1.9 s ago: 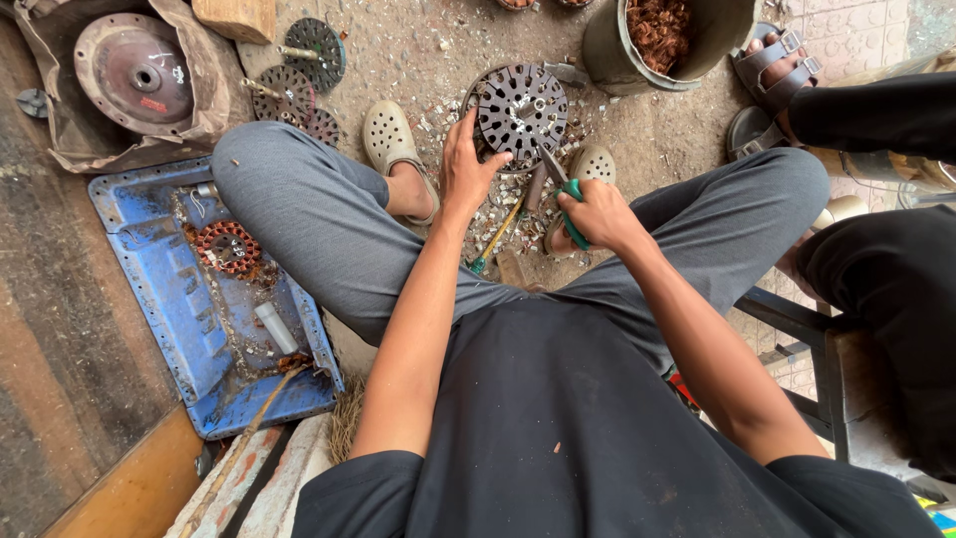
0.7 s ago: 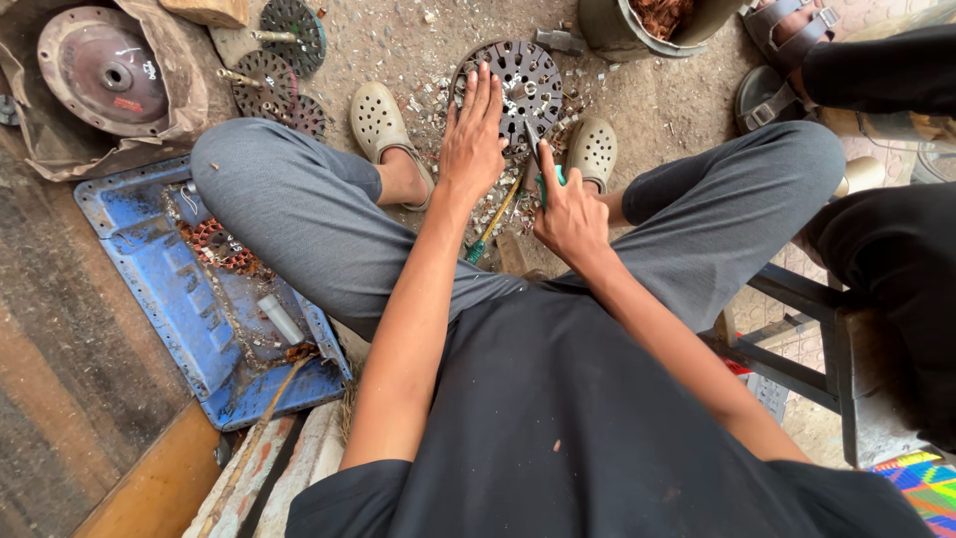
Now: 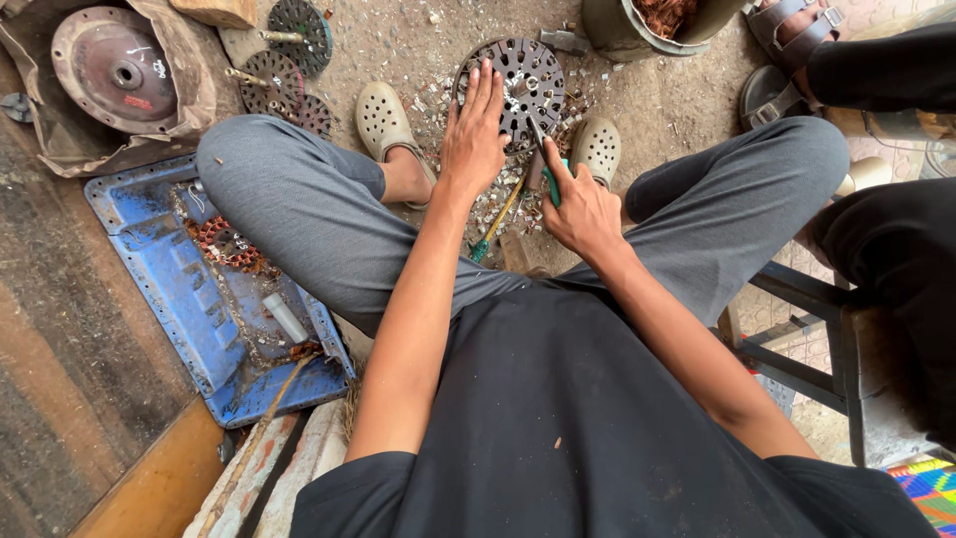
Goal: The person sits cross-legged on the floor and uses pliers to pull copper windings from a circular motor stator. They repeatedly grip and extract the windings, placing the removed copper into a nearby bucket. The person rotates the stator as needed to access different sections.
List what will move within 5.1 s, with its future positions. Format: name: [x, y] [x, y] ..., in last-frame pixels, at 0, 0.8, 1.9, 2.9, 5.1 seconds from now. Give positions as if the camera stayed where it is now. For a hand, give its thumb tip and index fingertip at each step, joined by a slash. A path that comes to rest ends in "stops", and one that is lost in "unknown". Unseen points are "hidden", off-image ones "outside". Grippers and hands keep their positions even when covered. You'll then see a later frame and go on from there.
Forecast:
green-handled pliers: [545, 161] [543, 160] [561, 165] [576, 167] [561, 145]
bare slotted steel stator: [515, 87] [515, 87] [519, 90] [523, 101] [522, 108]
left hand: [502, 136]/[495, 71] [503, 138]/[496, 72] [508, 129]/[497, 62] [539, 93]/[536, 72] [532, 87]/[521, 78]
right hand: [547, 197]/[549, 137] [548, 201]/[547, 133] [574, 205]/[569, 129] [563, 182]/[592, 126] [571, 165]/[580, 139]

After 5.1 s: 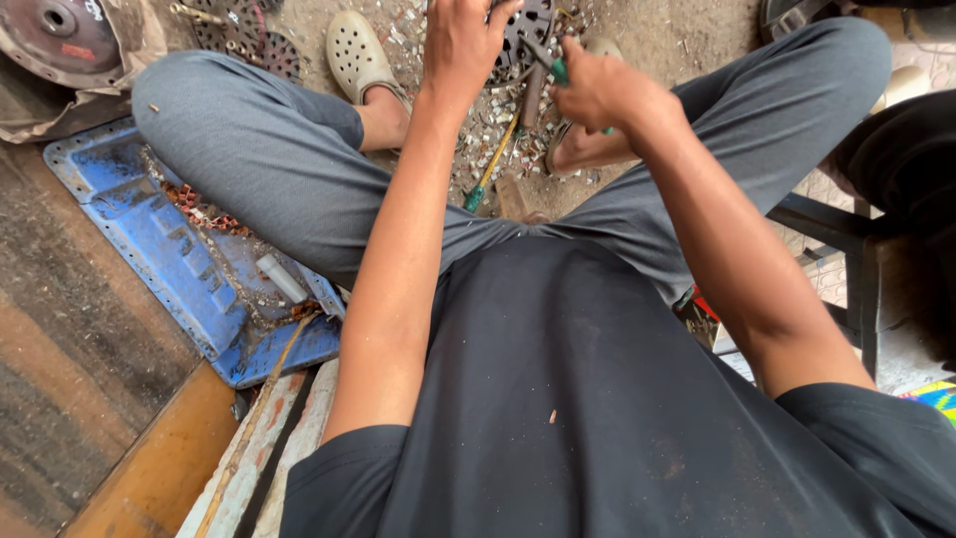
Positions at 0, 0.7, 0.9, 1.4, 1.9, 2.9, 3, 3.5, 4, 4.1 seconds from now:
green-handled pliers: [556, 69] [561, 66] [549, 70] [545, 90] [546, 84] [541, 88] [541, 82] [547, 87] [633, 79] [644, 94]
bare slotted steel stator: [508, 27] [495, 15] [491, 2] [504, 4] [506, 9] stops
left hand: outside [515, 1]/outside outside outside outside outside outside outside [522, 10]/outside [524, 41]/[513, 37]
right hand: [568, 92]/[578, 60] [541, 57]/[549, 73] [540, 62]/[545, 69] [544, 145]/[548, 60] [535, 147]/[541, 57] [535, 121]/[536, 50] [538, 124]/[537, 51] [536, 147]/[538, 55] [600, 122]/[653, 45] [618, 140]/[661, 59]

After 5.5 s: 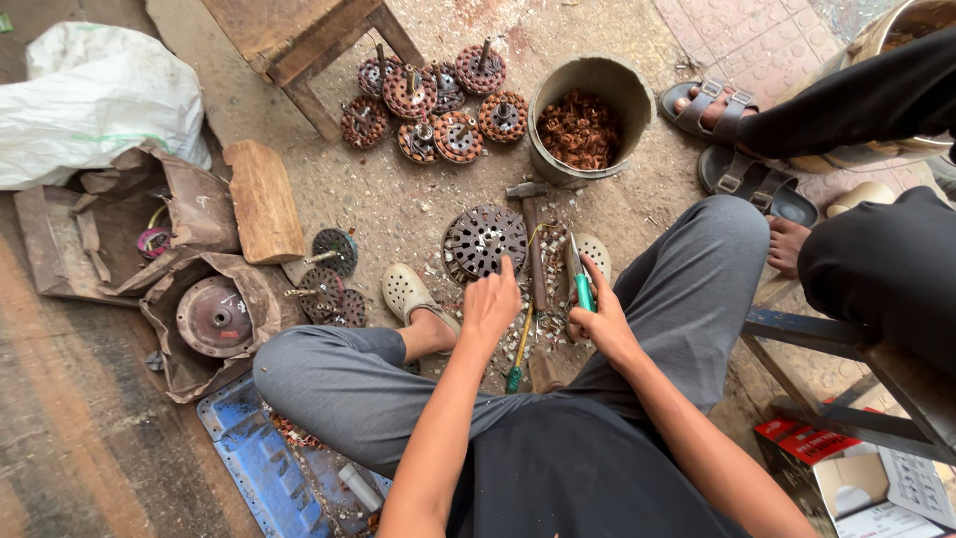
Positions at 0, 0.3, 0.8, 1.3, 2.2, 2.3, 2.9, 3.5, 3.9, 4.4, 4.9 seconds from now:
green-handled pliers: [580, 278] [566, 285] [524, 273] [498, 241] [519, 246] [528, 225] [563, 258] [565, 259] [604, 272] [520, 249] [601, 191]
bare slotted steel stator: [488, 244] [488, 244] [475, 244] [471, 248] [477, 247] [475, 249] [480, 243] [478, 238] [480, 233] [464, 242] [454, 238]
left hand: [507, 282]/[500, 259] [501, 264]/[496, 259] [501, 281]/[428, 239] [505, 274]/[430, 243] [507, 275]/[429, 244] [506, 277]/[428, 243] [438, 256]/[429, 240] [505, 253]/[510, 222] [451, 239]/[448, 234] [458, 269]/[453, 257] [449, 263]/[447, 245]
right hand: [572, 316]/[580, 256] [566, 322]/[563, 260] [547, 296]/[515, 266] [514, 242]/[519, 243] [539, 282]/[526, 224] [533, 268]/[542, 206] [538, 290]/[562, 245] [550, 296]/[552, 275] [580, 288]/[582, 273] [543, 260]/[546, 233] [549, 230]/[563, 206]

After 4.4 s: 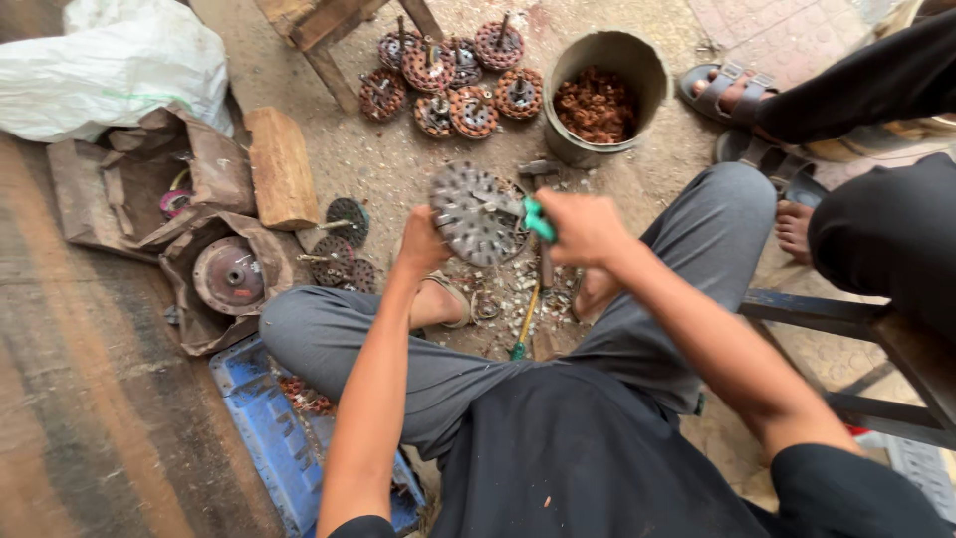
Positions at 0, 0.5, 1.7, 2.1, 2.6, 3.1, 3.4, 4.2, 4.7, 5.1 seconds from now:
green-handled pliers: [527, 212] [605, 147] [553, 261] [564, 227] [543, 233] [730, 171] [712, 166] [696, 171] [685, 169] [660, 161]
bare slotted steel stator: [476, 214] [466, 211] [459, 204] [460, 249] [501, 295] [427, 225] [382, 222] [350, 197] [349, 183] [349, 183]
left hand: [469, 237]/[465, 226] [462, 234]/[459, 215] [472, 230]/[455, 207] [479, 281]/[465, 258] [490, 314]/[487, 287] [404, 242]/[403, 240] [379, 231]/[369, 233] [351, 229]/[342, 217] [465, 154]/[458, 137] [482, 136]/[481, 124]
right hand: [550, 224]/[553, 196] [553, 187]/[567, 164] [551, 298]/[558, 264] [590, 257]/[596, 221] [592, 246]/[593, 217] [692, 233]/[691, 226] [694, 225]/[692, 226] [699, 221]/[691, 226] [681, 219]/[676, 225] [656, 204]/[650, 213]

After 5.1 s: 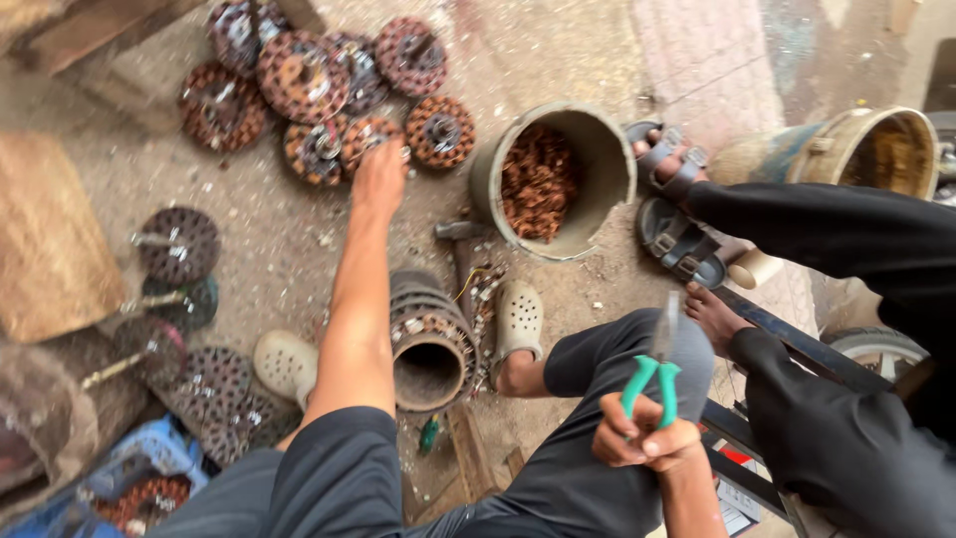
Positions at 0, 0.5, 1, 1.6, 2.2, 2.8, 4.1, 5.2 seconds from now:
green-handled pliers: [659, 365] [655, 367] [642, 387] [510, 407] [530, 387] [531, 395] [504, 385] [509, 407]
copper-wound stator: [372, 145] [374, 254] [417, 406] [446, 437] outside outside [425, 335] [424, 310]
left hand: [399, 157]/[398, 136] [294, 225]/[312, 220] [367, 360]/[375, 348] [448, 422]/[440, 394] outside outside [418, 378]/[386, 305] [437, 353]/[397, 269]
right hand: [655, 450]/[637, 431] [663, 456]/[638, 432] [608, 444]/[584, 403] [523, 434]/[520, 424] [537, 416]/[526, 408] [539, 423]/[524, 414] [525, 407]/[510, 385] [525, 432]/[518, 414]

